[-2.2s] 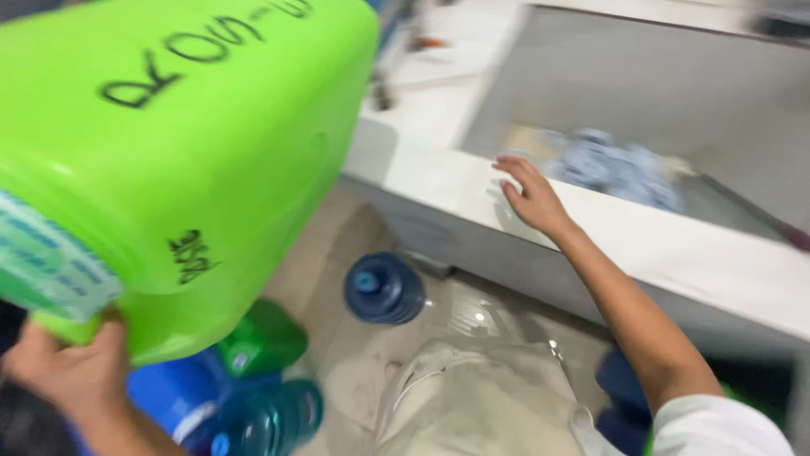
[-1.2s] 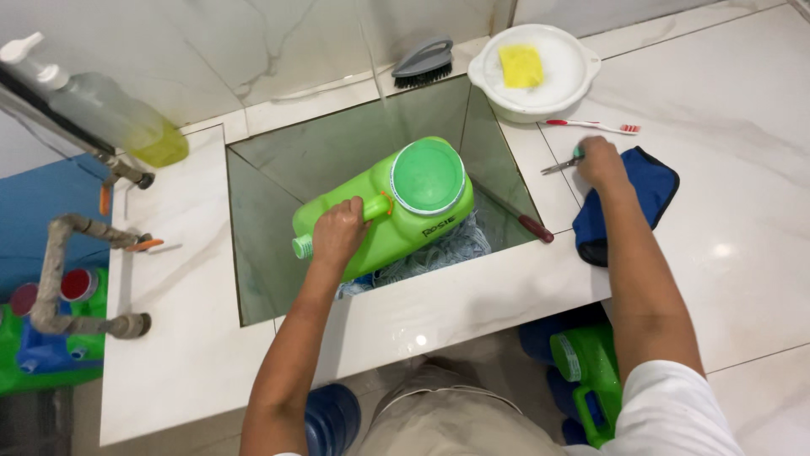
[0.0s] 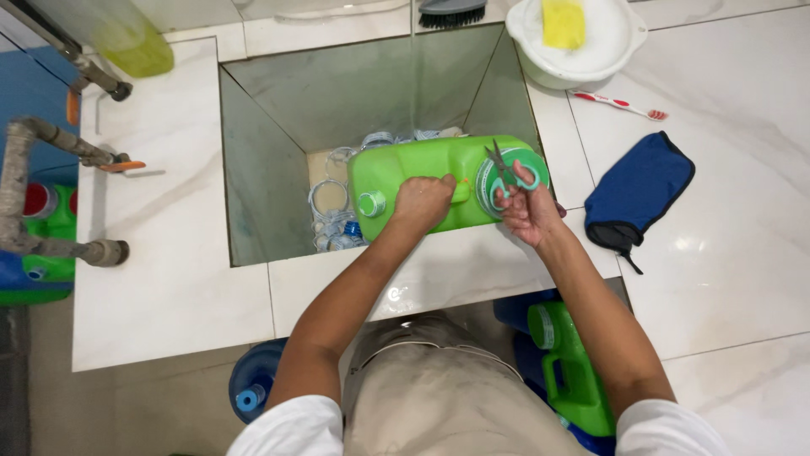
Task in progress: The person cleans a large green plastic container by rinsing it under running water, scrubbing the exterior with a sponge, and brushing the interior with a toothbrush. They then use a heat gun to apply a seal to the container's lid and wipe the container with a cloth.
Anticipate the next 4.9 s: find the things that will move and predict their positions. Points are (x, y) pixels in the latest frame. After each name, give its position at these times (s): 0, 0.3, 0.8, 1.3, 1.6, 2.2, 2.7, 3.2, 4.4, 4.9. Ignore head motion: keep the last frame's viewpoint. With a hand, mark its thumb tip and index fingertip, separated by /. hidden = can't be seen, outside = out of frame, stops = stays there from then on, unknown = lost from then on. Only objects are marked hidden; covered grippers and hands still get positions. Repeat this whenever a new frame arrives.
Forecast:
teal-handled scissors: (506, 174) (531, 192) (537, 191) (526, 156) (489, 150) (503, 132) (482, 153) (527, 174) (512, 163) (489, 165)
right hand: (524, 163)/(509, 199) (550, 174)/(527, 211) (562, 174)/(535, 210) (524, 139)/(520, 168) (506, 160)/(507, 137) (506, 146)/(509, 135) (504, 158)/(497, 141) (530, 165)/(529, 203) (514, 145)/(503, 178) (509, 164)/(503, 149)

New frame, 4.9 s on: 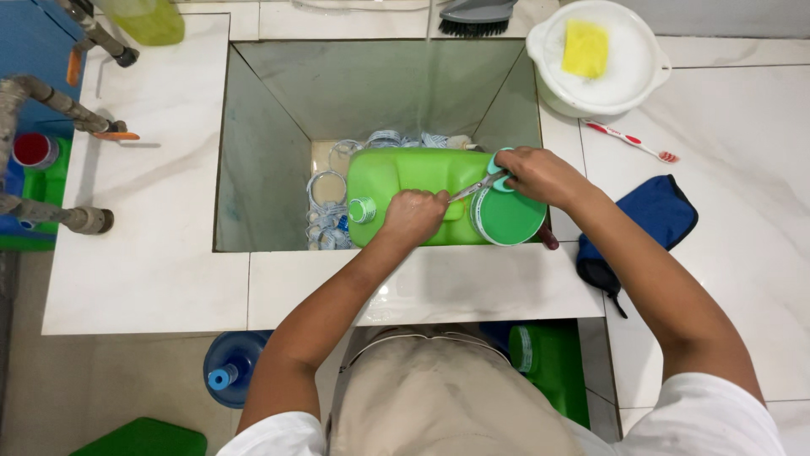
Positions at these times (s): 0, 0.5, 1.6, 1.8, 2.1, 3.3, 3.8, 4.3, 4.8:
large green plastic jug: (434, 190) (435, 191) (376, 153) (391, 147) (394, 147) (377, 152) (378, 152) (389, 147) (394, 147)
round green screw lid: (511, 212) (511, 213) (326, 65) (320, 63) (313, 62) (304, 96) (305, 96) (320, 84) (328, 84)
teal-handled scissors: (487, 181) (477, 176) (512, 50) (424, 12) (450, 63) (494, 145) (473, 140) (481, 132) (486, 131)
large printed plastic seal band: (478, 214) (479, 215) (528, 141) (481, 150) hidden hidden hidden hidden hidden
small printed plastic seal band: (362, 210) (362, 212) (354, 202) (438, 131) (435, 103) (444, 124) (443, 125) (454, 140) (463, 143)
left hand: (432, 206)/(432, 208) (434, 209)/(434, 211) (357, 130)/(347, 137) (407, 73)/(400, 73) (391, 48)/(387, 54) (378, 89)/(375, 89) (377, 92)/(376, 93) (395, 96)/(392, 94) (404, 96)/(401, 95)
right hand: (508, 182)/(504, 166) (499, 179)/(493, 164) (514, 60)/(523, 51) (409, 19)/(410, 29) (441, 62)/(452, 96) (512, 122)/(482, 157) (488, 122)/(467, 157) (466, 139)/(472, 129) (477, 135)/(481, 132)

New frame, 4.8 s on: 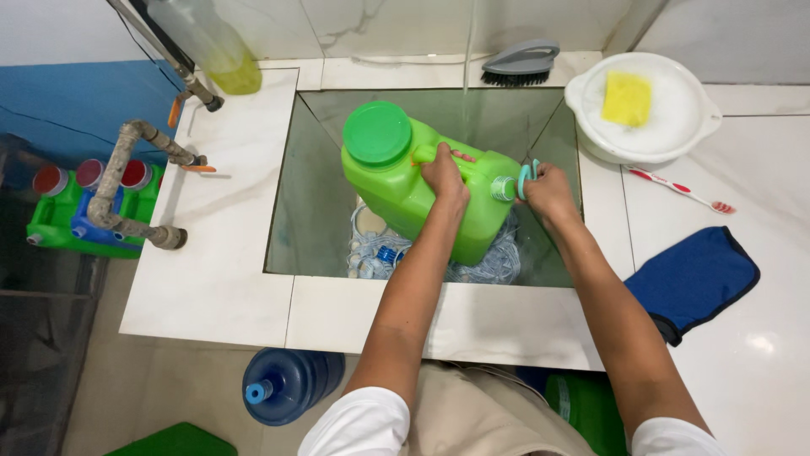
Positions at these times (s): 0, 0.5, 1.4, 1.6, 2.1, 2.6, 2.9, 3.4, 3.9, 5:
large green plastic jug: (434, 190) (421, 189) (421, 188) (414, 190) (422, 190) (426, 186) (425, 182) (421, 182) (418, 182) (413, 188)
round green screw lid: (377, 132) (362, 134) (365, 146) (353, 150) (366, 150) (370, 135) (374, 118) (361, 121) (354, 122) (349, 136)
teal-handled scissors: (526, 177) (521, 171) (458, 211) (511, 161) (460, 169) (492, 163) (476, 178) (466, 144) (442, 137) (486, 104)
small printed plastic seal band: (502, 189) (485, 188) (500, 159) (487, 162) hidden hidden hidden (477, 165) hidden (505, 159)
left hand: (446, 143)/(443, 142) (428, 143)/(427, 143) (426, 131)/(425, 135) (420, 138)/(420, 140) (437, 140)/(437, 144) (439, 134)/(439, 138) (437, 128)/(440, 134) (422, 124)/(425, 128) (415, 112)/(420, 119) (414, 127)/(415, 129)
right hand: (517, 181)/(521, 178) (502, 185)/(507, 179) (479, 214)/(480, 199) (499, 183)/(510, 168) (475, 178)/(479, 163) (507, 178)/(505, 159) (501, 185)/(498, 172) (481, 158)/(476, 145) (469, 147)/(462, 135) (485, 123)/(504, 125)

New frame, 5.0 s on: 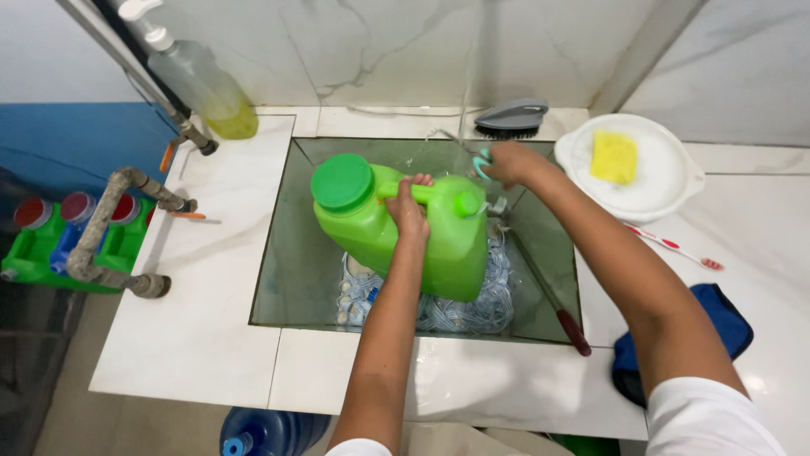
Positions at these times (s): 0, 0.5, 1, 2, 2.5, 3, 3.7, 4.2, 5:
large green plastic jug: (405, 232) (418, 230) (424, 239) (439, 253) (414, 235) (388, 244) (387, 248) (397, 249) (409, 252)
round green screw lid: (342, 181) (362, 180) (412, 164) (489, 221) (397, 165) (337, 182) (341, 186) (409, 238) (360, 298)
teal-handled scissors: (477, 160) (609, 268) (614, 274) stops
yellow sponge: (614, 157) (614, 157) (590, 137) hidden hidden (405, 210) (429, 256) hidden hidden
left hand: (406, 173)/(408, 174) (433, 171)/(426, 173) (400, 224)/(394, 213) (453, 245)/(428, 236) (390, 211)/(372, 217) (339, 223)/(324, 232) (330, 226)/(339, 239) (362, 209)/(360, 213) (388, 227)/(368, 196)
right hand: (476, 171)/(495, 172) (614, 279)/(622, 278) (580, 140)/(592, 117) (456, 188)/(459, 184) (384, 252)/(381, 237) (411, 224)/(406, 217) (420, 267)/(427, 253) (467, 233)/(465, 238) (385, 168)/(392, 179)

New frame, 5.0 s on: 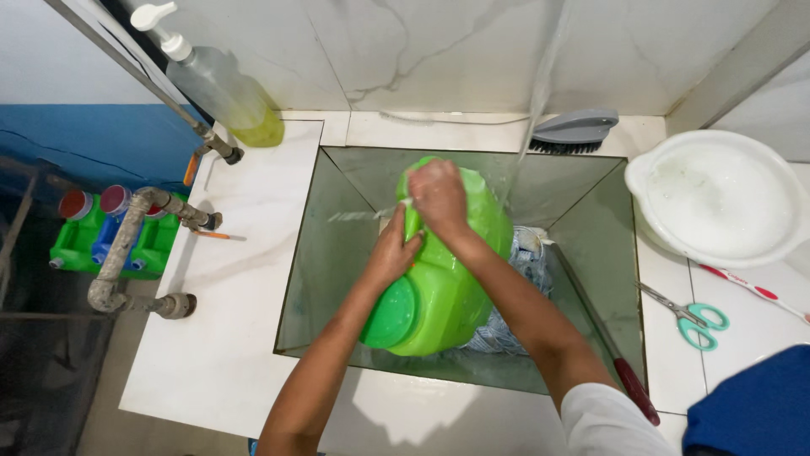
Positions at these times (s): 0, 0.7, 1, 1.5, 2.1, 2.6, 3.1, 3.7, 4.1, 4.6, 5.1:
large green plastic jug: (443, 263) (425, 260) (431, 260) (451, 252) (456, 250) (469, 259) (481, 249) (465, 253) (444, 265) (463, 251) (502, 237)
round green screw lid: (389, 313) (365, 302) (377, 304) (396, 275) (412, 284) (393, 262) (491, 268) (506, 180) (446, 192) (512, 185) (574, 197)
yellow sponge: hidden (462, 243) (498, 246) (543, 214) (626, 153) (703, 186) stops
left hand: (421, 235)/(399, 200) (389, 218)/(371, 194) (397, 217)/(379, 192) (448, 203)/(434, 173) (452, 197)/(432, 168) (485, 221)/(479, 185) (495, 180)/(491, 166) (456, 227)/(447, 205) (410, 252)/(407, 228) (467, 214)/(446, 194) (529, 193)/(530, 178)
right hand: (420, 172)/(427, 183) (448, 257)/(468, 236) (487, 232)/(506, 221) (452, 241)/(442, 227) (639, 176)/(636, 151) (481, 143)/(473, 154) (499, 135)/(493, 146) (507, 139)/(502, 150) (512, 141)/(505, 154) (503, 133)/(494, 144) (511, 130)/(500, 134)

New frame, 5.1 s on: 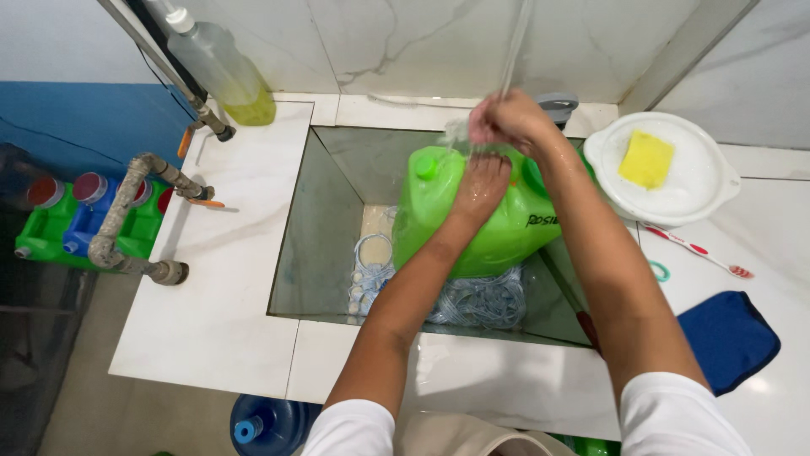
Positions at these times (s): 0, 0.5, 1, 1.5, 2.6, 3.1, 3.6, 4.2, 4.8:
large green plastic jug: (478, 213) (470, 224) (468, 226) (477, 229) (474, 246) (485, 248) (461, 229) (444, 223) (436, 223)
round green screw lid: (542, 175) (533, 167) (530, 203) (543, 210) (475, 128) (463, 142) (447, 124) (632, 286) (654, 293)
left hand: (503, 172)/(504, 158) (492, 206)/(484, 198) (477, 206)/(467, 198) (482, 207)/(477, 200) (475, 251)/(480, 232) (484, 254)/(494, 230) (485, 202)/(474, 183) (446, 184)/(423, 177) (435, 192)/(411, 192)
right hand: (486, 111)/(477, 115) (488, 152)/(527, 118) (491, 188)/(504, 168) (508, 223)/(509, 181) (490, 126)/(493, 105) (497, 111)/(491, 120) (465, 125)/(464, 105) (611, 251)/(604, 246) (469, 122)/(463, 134)

